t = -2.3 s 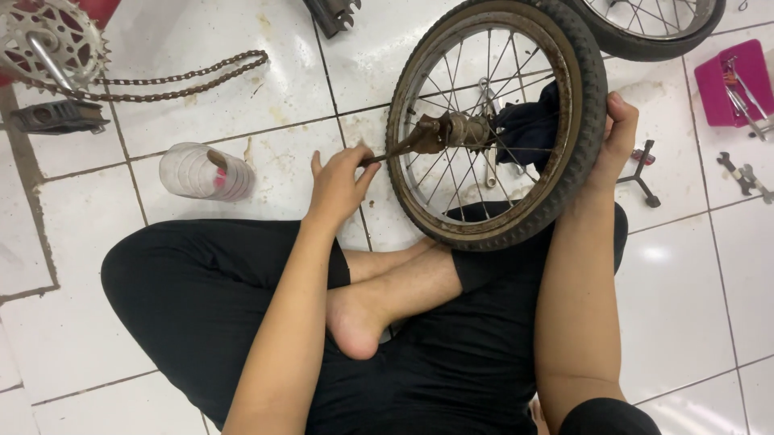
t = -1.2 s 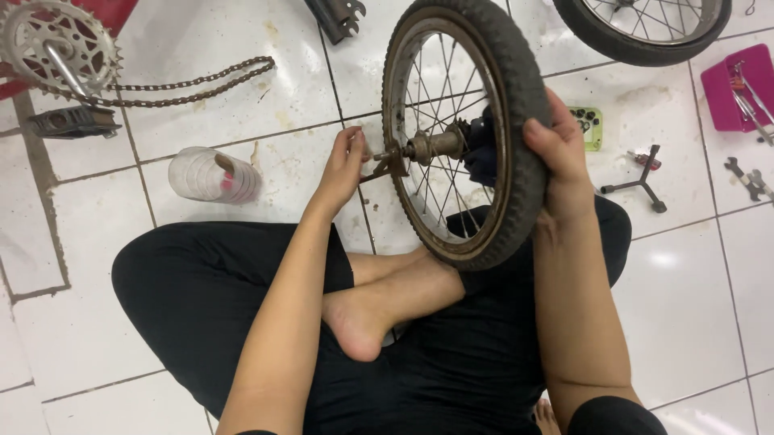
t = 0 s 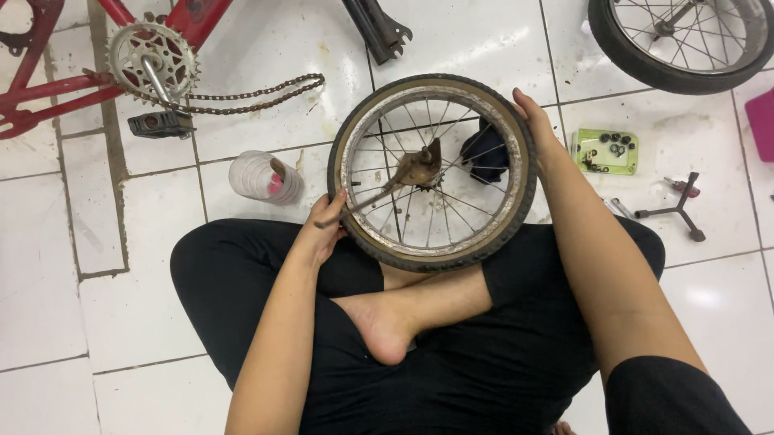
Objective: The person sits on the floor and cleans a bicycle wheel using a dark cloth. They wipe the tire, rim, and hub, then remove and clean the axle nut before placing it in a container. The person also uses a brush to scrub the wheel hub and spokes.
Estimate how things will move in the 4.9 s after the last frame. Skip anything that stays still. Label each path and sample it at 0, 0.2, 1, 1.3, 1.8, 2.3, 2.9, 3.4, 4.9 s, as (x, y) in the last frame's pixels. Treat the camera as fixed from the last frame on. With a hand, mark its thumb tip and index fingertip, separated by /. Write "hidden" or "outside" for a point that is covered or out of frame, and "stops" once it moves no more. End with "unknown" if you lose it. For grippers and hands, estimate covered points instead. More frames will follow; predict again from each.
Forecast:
small rusty bicycle wheel with sprocket and brake arm: (432, 172) (416, 163) (415, 154) stops
dark blue cloth: (486, 152) (486, 152) (522, 133) (528, 130) (504, 84) stops
clear plastic cup with pink bottom: (265, 179) (265, 179) (265, 179) (265, 179) (259, 175) (273, 170) (273, 164) stops
small wooden-handled paintbrush: (278, 172) (278, 172) (278, 172) (278, 172) (270, 170) (277, 168) (256, 161) (261, 164) (281, 153)
left hand: (346, 186)/(347, 192) (328, 168)/(328, 175) (341, 154)/(331, 163) (336, 165)/(333, 163) (290, 182)/(236, 166) (298, 188)/(237, 147) (290, 183)/(245, 142) stops
right hand: (514, 93)/(494, 103) (499, 87)/(483, 88) (503, 104)/(511, 93) (540, 91)/(533, 80) (518, 94)/(515, 79) (307, 184)/(290, 162) (276, 162)/(269, 156) (286, 164)/(279, 160) (309, 145)/(304, 141)

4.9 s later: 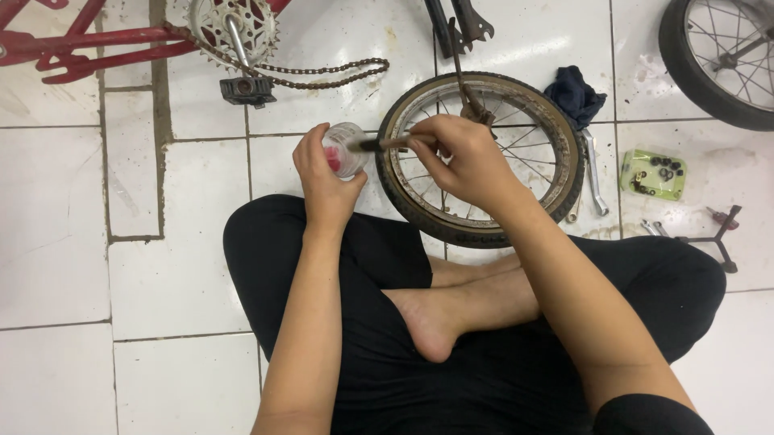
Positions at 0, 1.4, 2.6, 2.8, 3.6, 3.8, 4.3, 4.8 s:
small rusty bicycle wheel with sprocket and brake arm: (480, 158) (475, 161) (470, 160) (469, 158) (465, 160) (465, 160) (471, 161) (472, 161)
clear plastic cup with pink bottom: (343, 150) (314, 150) stops
small wooden-handled paintbrush: (385, 144) (425, 128) (483, 187) (499, 212) (566, 205) (616, 174) (596, 104) (591, 95)
left hand: (359, 177)/(329, 126) (395, 172)/(371, 157) (379, 176)/(368, 155) (379, 175)/(369, 154) (376, 178)/(373, 156) (375, 178)/(373, 155) (378, 183)/(386, 155) (379, 181)/(386, 154)
right hand: (413, 139)/(410, 135) (430, 131)/(424, 121) (490, 180)/(486, 177) (499, 202)/(496, 205) (568, 187)/(573, 198) (613, 159)/(621, 165) (600, 95)/(599, 95) (589, 93)/(588, 88)

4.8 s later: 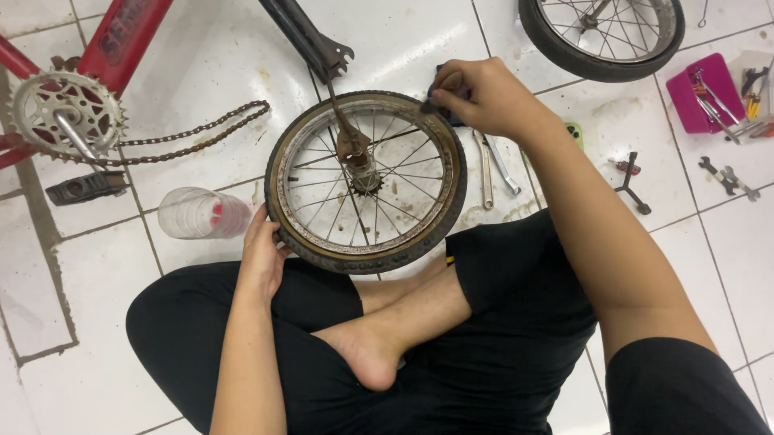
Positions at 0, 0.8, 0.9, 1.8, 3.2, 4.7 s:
small wooden-handled paintbrush: (434, 101) (456, 143) (447, 183) (370, 105) (444, 152) (295, 137)
right hand: (434, 99)/(434, 93) (457, 152)/(458, 146) (443, 184)/(446, 177) (373, 89)/(375, 93) (441, 147)/(444, 147) (291, 141)/(287, 131)

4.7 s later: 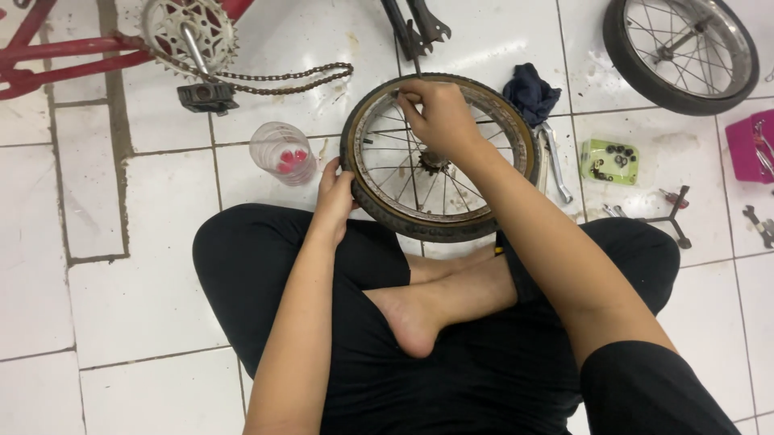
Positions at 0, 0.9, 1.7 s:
small wooden-handled paintbrush: (403, 97) (375, 156) (520, 189)
right hand: (399, 99)/(395, 90) (379, 149)/(373, 148) (527, 180)/(522, 181)

